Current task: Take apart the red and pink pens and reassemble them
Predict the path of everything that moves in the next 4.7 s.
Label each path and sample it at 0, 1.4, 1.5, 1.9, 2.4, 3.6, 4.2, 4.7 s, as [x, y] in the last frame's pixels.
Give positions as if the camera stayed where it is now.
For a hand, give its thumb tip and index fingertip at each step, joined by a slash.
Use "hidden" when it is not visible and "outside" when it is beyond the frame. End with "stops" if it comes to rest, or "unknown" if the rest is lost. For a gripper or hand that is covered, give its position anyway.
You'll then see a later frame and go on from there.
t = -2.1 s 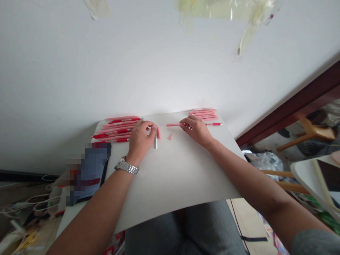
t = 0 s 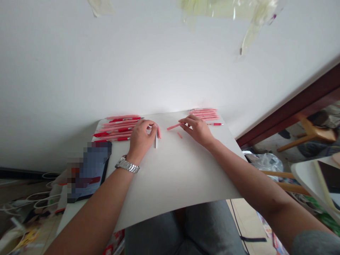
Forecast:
left hand: [155, 126]/[156, 128] [158, 125]/[161, 124] [160, 126]/[162, 124] [163, 128]/[164, 126] [165, 129]/[167, 128] [153, 123]/[155, 125] stops
right hand: [182, 124]/[179, 123] [178, 124]/[178, 125] [178, 125]/[178, 125] [177, 126]/[177, 127] [176, 131]/[173, 127] [180, 130]/[181, 130] [177, 128]/[181, 130] [183, 122]/[187, 126]

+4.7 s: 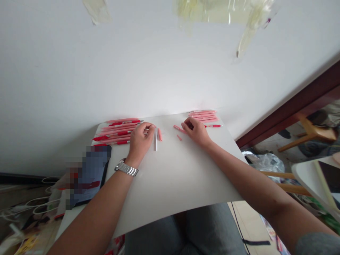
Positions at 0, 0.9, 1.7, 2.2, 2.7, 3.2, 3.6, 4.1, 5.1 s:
translucent pink pen barrel: [180, 129] [180, 129] [179, 129] [179, 130] [177, 129] [172, 132] [172, 132] [173, 130] [174, 129]
left hand: [154, 127]/[155, 129] [153, 127]/[155, 130] [153, 127]/[155, 129] [153, 127]/[155, 130] [154, 126]/[155, 128] [166, 133]/[167, 129] [166, 134]/[167, 133] [165, 133]/[165, 131] [162, 137]/[163, 136]
right hand: [182, 125]/[187, 128] [184, 123]/[188, 128] [181, 129]/[180, 129] [181, 131]/[180, 130] [180, 130]/[178, 130] [176, 133]/[173, 133] [175, 135]/[172, 133] [176, 132]/[174, 132] [178, 130]/[176, 131]

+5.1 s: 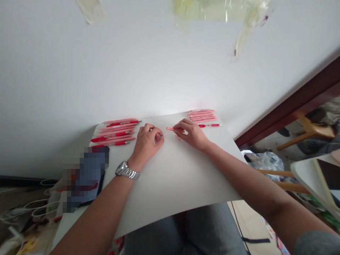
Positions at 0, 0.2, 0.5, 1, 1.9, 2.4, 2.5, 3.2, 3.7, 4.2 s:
translucent pink pen barrel: [173, 129] [173, 129] [173, 128] [173, 129] [171, 130] [171, 131] [171, 131] [172, 129] [175, 124] [179, 120]
left hand: [161, 137]/[162, 136] [161, 136]/[161, 136] [160, 133]/[161, 132] [159, 130]/[159, 130] [162, 132]/[163, 130] [164, 132]/[164, 132] [164, 133]/[164, 131] [163, 133]/[163, 128] [165, 134]/[165, 131] [171, 141]/[176, 135]
right hand: [176, 130]/[174, 131] [176, 131]/[174, 131] [176, 131]/[174, 131] [176, 131]/[174, 131] [175, 131]/[173, 131] [175, 132]/[172, 132] [174, 132]/[172, 132] [175, 130]/[173, 130] [177, 126]/[175, 126] [181, 122]/[180, 123]

